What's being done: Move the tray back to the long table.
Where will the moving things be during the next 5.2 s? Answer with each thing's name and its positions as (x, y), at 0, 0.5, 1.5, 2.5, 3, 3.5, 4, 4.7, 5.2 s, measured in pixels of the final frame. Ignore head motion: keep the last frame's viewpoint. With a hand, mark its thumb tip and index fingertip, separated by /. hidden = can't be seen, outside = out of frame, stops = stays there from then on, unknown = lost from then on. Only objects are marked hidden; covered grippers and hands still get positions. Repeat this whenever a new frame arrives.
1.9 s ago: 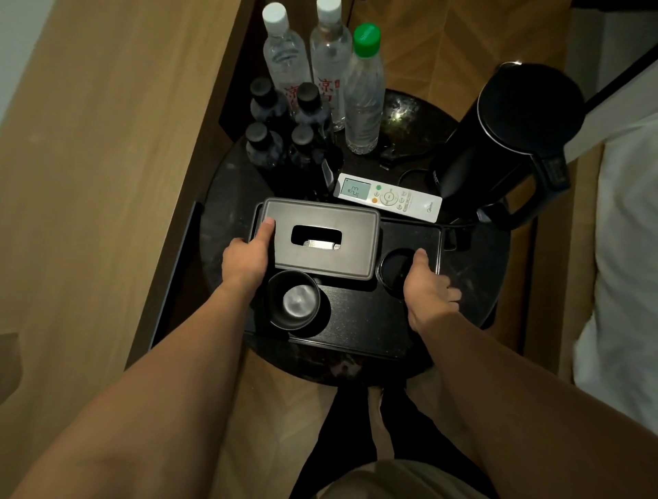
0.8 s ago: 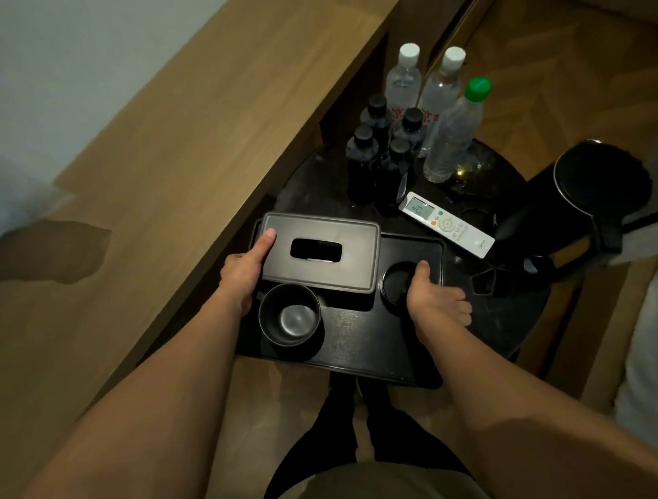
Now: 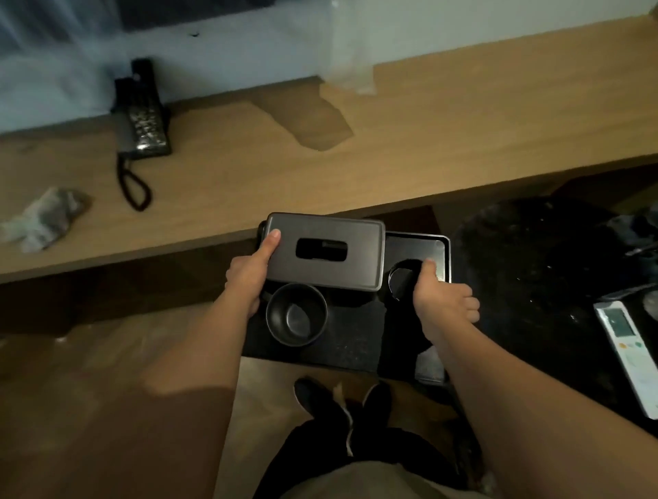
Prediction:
black tray with tissue box, cup and ashtray: (347, 303) (197, 320) outside outside outside outside outside outside outside
left hand: (272, 231)/(267, 257) (70, 298)/(101, 325) outside outside outside outside outside outside outside
right hand: (433, 258)/(463, 293) (247, 240)/(297, 255) outside outside outside outside outside outside outside

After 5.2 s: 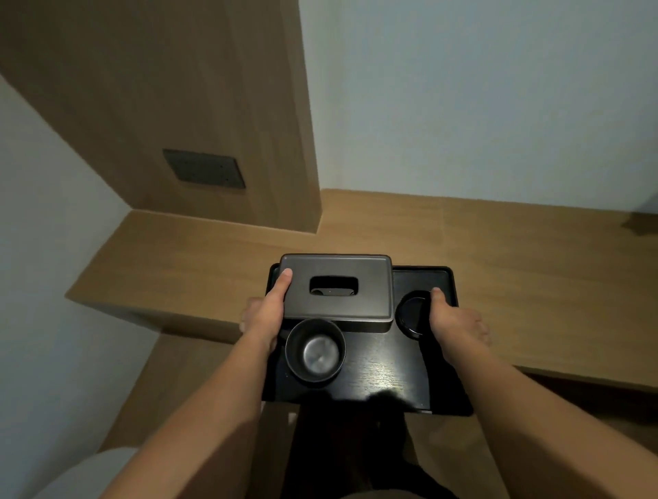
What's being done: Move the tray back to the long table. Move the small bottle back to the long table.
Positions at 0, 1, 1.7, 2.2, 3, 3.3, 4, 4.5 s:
black tray with tissue box, cup and ashtray: (363, 335) (402, 253) (393, 251) (392, 237) (390, 216) (390, 215) (398, 211) (403, 214)
left hand: (283, 270)/(277, 299) (352, 207)/(330, 241) (333, 230)/(315, 264) unknown
right hand: (439, 287)/(470, 319) (463, 228)/(482, 258) (450, 246)/(465, 267) unknown

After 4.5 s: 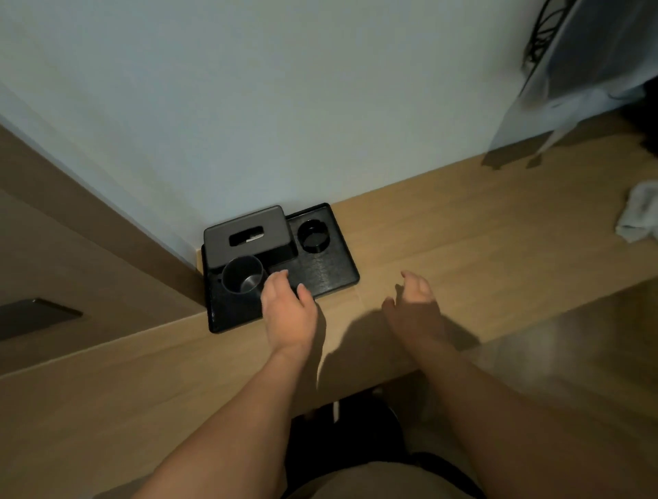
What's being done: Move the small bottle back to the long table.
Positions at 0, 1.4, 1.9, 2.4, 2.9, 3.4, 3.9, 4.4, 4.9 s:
left hand: (299, 284)/(285, 272) outside outside outside outside outside outside outside outside
right hand: (389, 296)/(403, 269) outside outside outside outside outside outside outside outside

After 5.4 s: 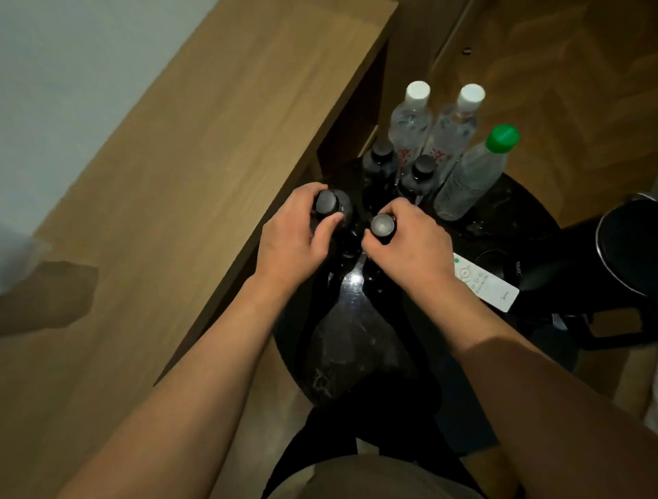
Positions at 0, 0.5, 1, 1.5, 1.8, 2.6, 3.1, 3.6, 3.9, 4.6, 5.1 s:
small dark bottle: (333, 218) (162, 366) outside outside outside hidden hidden hidden hidden hidden hidden
small dark bottle: (379, 245) (218, 338) outside outside outside hidden hidden hidden hidden hidden hidden
left hand: (337, 213)/(324, 190) (142, 379)/(117, 366) outside outside unknown
right hand: (365, 230)/(379, 219) (181, 358)/(192, 330) outside outside outside unknown

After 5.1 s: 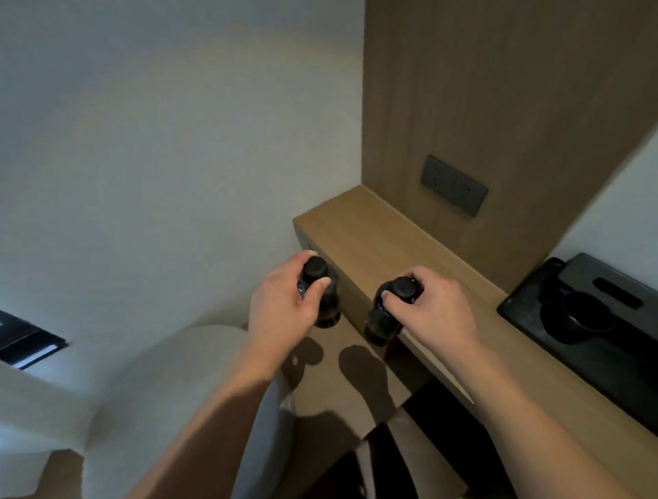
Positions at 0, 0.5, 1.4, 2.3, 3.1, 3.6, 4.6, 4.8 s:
small dark bottle: (322, 293) (563, 313) outside outside outside outside hidden hidden
small dark bottle: (390, 312) (624, 367) outside outside outside outside hidden hidden
left hand: (330, 277)/(322, 258) (558, 301)/(556, 279) outside outside outside outside unknown
right hand: (383, 293)/(393, 284) (612, 341)/(632, 339) outside outside outside outside unknown

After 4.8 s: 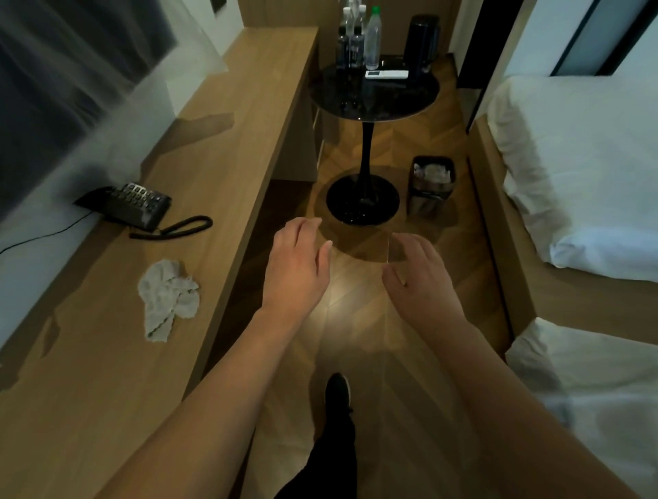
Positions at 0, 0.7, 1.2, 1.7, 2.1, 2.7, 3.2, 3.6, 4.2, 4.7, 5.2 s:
small dark bottle: (342, 48) (342, 48) (342, 48) (342, 48) (342, 48) (342, 48) (343, 50) (329, 49) (294, 65) (279, 120) (348, 205)
small dark bottle: (357, 48) (357, 48) (357, 48) (357, 48) (357, 48) (357, 48) (358, 50) (351, 42) (315, 58) (289, 99) (324, 172)
left hand: (327, 240)/(317, 220) (369, 98)/(363, 89) (389, 52)/(382, 43) (361, 33)/(356, 29) (357, 31)/(352, 27) (346, 25)/(340, 23) (346, 34)/(340, 34) (329, 29)/(323, 31) (293, 41)/(283, 46) (279, 89)/(266, 105) (351, 170)/(345, 183)
right hand: (386, 264)/(393, 232) (413, 111)/(417, 94) (424, 58)/(426, 45) (390, 36)/(392, 25) (386, 33)/(388, 26) (364, 29)/(364, 24) (354, 38)/(359, 35) (347, 27)/(350, 25) (312, 42)/(308, 41) (289, 86)/(279, 79) (328, 154)/(315, 151)

